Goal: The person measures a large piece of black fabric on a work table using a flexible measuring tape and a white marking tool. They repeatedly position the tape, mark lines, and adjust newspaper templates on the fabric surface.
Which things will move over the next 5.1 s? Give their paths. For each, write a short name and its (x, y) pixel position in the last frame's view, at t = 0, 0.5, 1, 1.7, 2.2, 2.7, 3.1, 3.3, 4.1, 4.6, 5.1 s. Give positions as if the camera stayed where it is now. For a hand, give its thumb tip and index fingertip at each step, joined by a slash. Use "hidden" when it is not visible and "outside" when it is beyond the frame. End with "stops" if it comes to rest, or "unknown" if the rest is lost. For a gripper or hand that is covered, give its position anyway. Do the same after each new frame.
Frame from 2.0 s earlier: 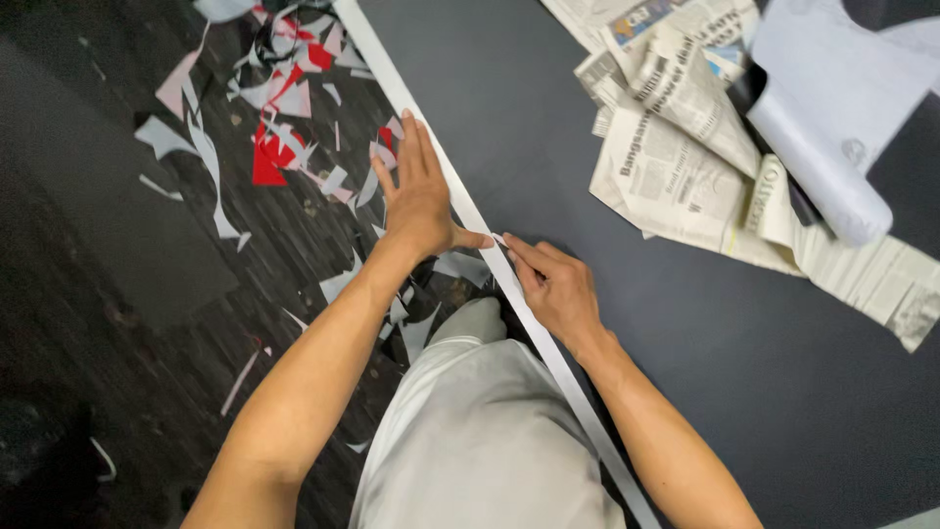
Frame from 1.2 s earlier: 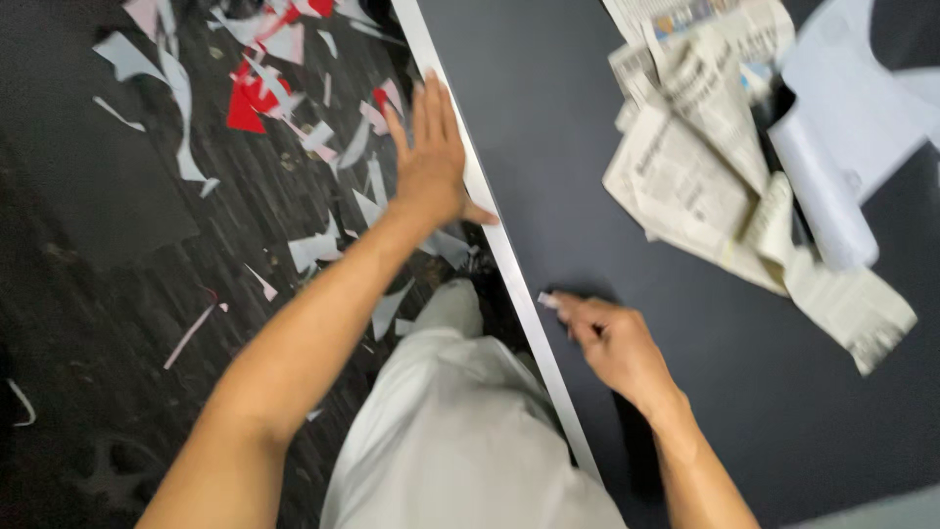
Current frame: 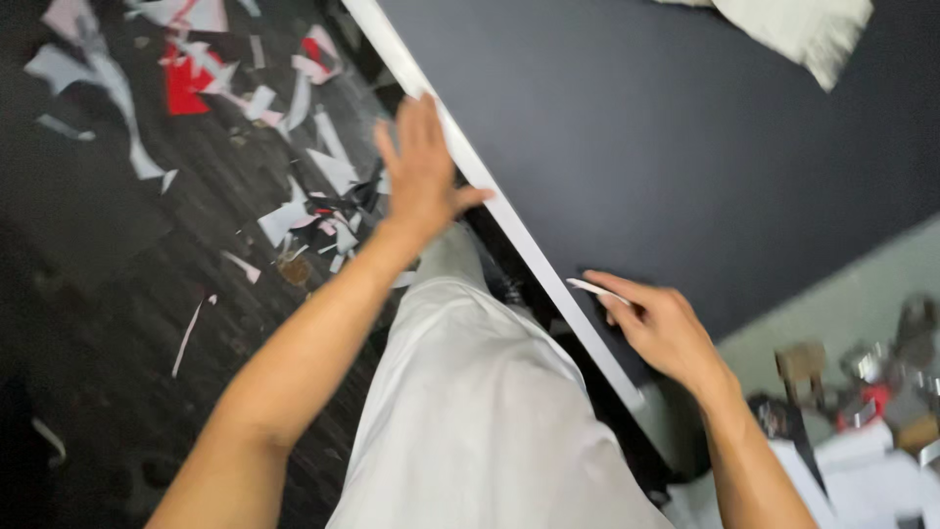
long metal ruler: (479, 179) (503, 204) (500, 202) (482, 184) (492, 190) (501, 202) (502, 210) (501, 208) (408, 74) outside outside
white marking pencil: (593, 288) (671, 398) (664, 394) (611, 333) (578, 280) (671, 412) (628, 338) (597, 283) (520, 146) outside outside
left hand: (488, 201)/(424, 101) (491, 194)/(463, 146) (524, 245)/(469, 162) (539, 271)/(469, 164) (540, 272)/(473, 165) (539, 271)/(475, 164) (539, 272)/(472, 164) (538, 269)/(469, 162) (371, 21)/outside outside outside
right hand: (613, 307)/(600, 284) (630, 414)/(660, 407) (630, 411)/(652, 404) (624, 346)/(617, 326) (591, 289)/(576, 275) (688, 432)/(677, 412) (640, 356)/(641, 366) (627, 294)/(607, 270) (531, 164)/(527, 133) outside outside

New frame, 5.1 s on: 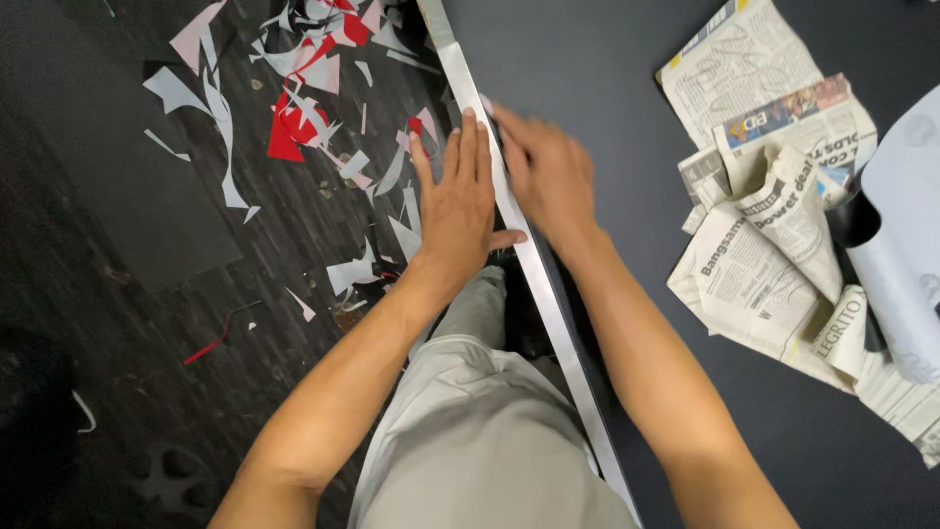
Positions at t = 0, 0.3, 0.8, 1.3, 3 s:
long metal ruler: (543, 294) (534, 271) (536, 263) (538, 275) outside
white marking pencil: (488, 106) (481, 44) (544, 244) outside outside
left hand: (521, 240)/(476, 125) (523, 239)/(477, 124) (522, 237)/(477, 125) (520, 239)/(476, 123) (548, 237)/(538, 191)
right hand: (510, 138)/(498, 111) (499, 72)/(486, 42) (561, 250)/(542, 234) outside outside

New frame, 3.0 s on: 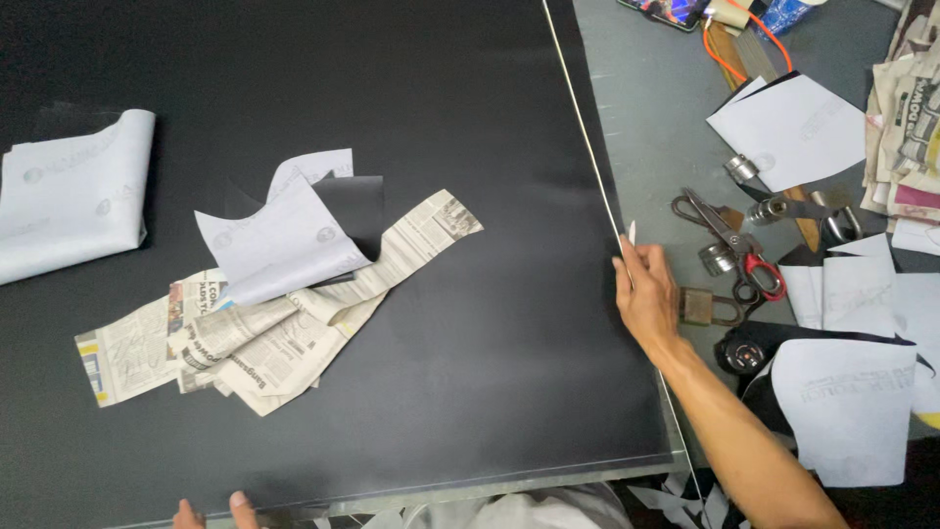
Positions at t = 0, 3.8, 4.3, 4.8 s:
long metal ruler: (614, 228) (638, 159) stops
white marking pencil: (632, 235) hidden (657, 209) (612, 377)

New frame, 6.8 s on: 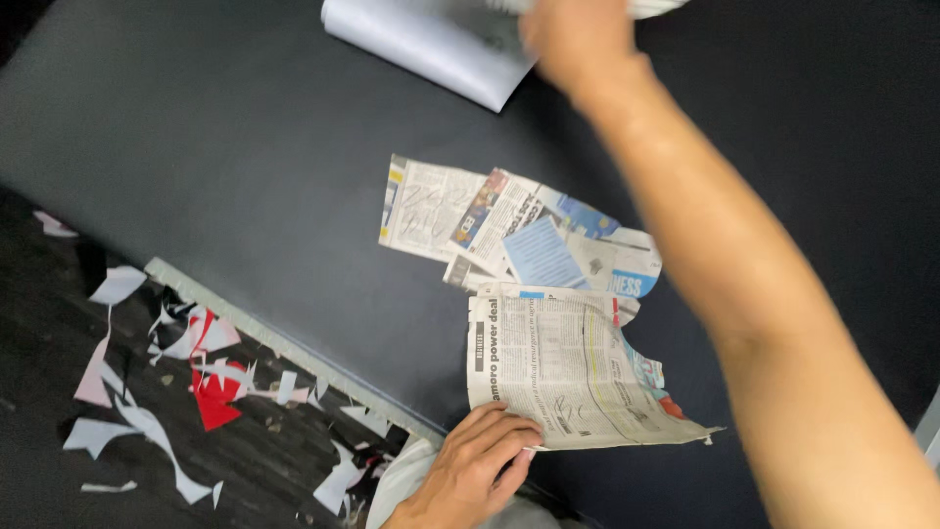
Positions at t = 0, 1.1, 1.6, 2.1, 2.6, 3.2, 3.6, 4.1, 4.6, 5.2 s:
white marking pencil: hidden hidden hidden hidden hidden (857, 479) outside hidden hidden hidden
large newspaper template: (566, 367) (513, 388) (501, 378) (498, 377) (488, 368) (633, 313) (635, 315) (624, 300) (638, 207) (602, 297)
curved newspaper strip: hidden (584, 76) (584, 76) (584, 76) (595, 50) (545, 60) stops
bunch of newspaper templates with blue patches: (514, 235) (493, 245) (468, 210) (389, 129) (380, 133) stops
left hand: (529, 452)/(532, 440) (466, 460)/(468, 446) (456, 454)/(456, 441) (448, 445)/(450, 438) (449, 436)/(448, 421) (551, 265)/(549, 252) (627, 347)/(643, 299) (600, 392)/(589, 373) (671, 165)/(649, 156) (621, 418)/(606, 397)

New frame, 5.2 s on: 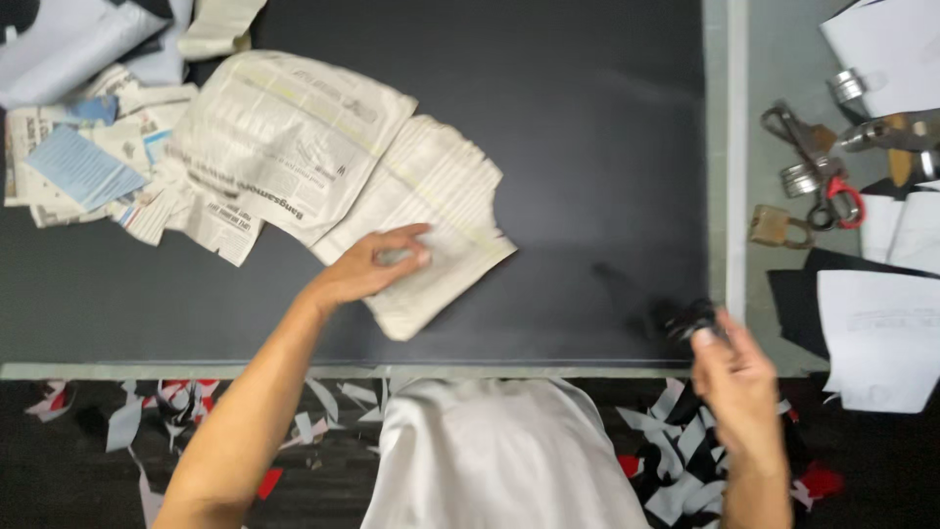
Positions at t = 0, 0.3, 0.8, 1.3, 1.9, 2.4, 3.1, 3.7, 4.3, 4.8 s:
white marking pencil: hidden hidden (492, 330) (439, 341) (505, 250) (522, 301) (612, 359) (740, 367) (737, 351) (724, 324)
black tape measure: (693, 320) (584, 358) (455, 338) (378, 357) (212, 279) (224, 260) (279, 307) (262, 366) (167, 331) (119, 336)
large newspaper template: (360, 176) (373, 174) (399, 148) stops
left hand: (421, 262)/(423, 256) (419, 259)/(393, 177) (473, 382)/(485, 278) (394, 379)/(386, 315) (248, 268)/(247, 264) (254, 257)/(252, 251) (305, 303)/(308, 298) (281, 366)/(289, 345) (190, 335)/(196, 323) (142, 347)/(150, 332)
right hand: (703, 337)/(714, 309) (603, 363)/(599, 332) (464, 319)/(482, 292) (407, 353)/(413, 349) (485, 226)/(494, 204) (520, 292)/(521, 281) (603, 346)/(602, 335) (697, 346)/(711, 340) (718, 334)/(721, 330) (698, 309)/(704, 303)

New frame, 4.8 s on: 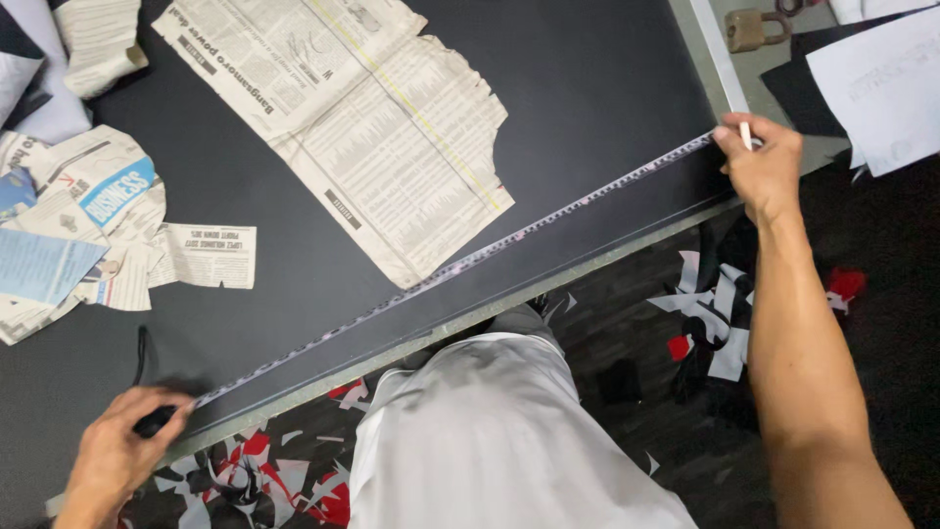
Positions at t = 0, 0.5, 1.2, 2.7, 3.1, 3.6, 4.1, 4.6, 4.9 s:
white marking pencil: (746, 137) (565, 132) (464, 133) (754, 161) (777, 170) (782, 173) (702, 221) (524, 268) (516, 269)
black tape measure: (154, 417) outside outside (278, 354) (308, 338) stops
left hand: (183, 421)/(184, 403) (73, 506)/(69, 510) (53, 466)/(56, 461) (298, 346)/(296, 338) (328, 331)/(325, 324) (326, 333)/(322, 324) stops
right hand: (715, 135)/(717, 128) (550, 147)/(545, 141) (448, 154)/(447, 149) (724, 160)/(728, 152) (758, 163)/(756, 155) (763, 163)/(760, 153) (717, 190)/(685, 204) (519, 272)/(510, 260) (510, 273)/(501, 262)

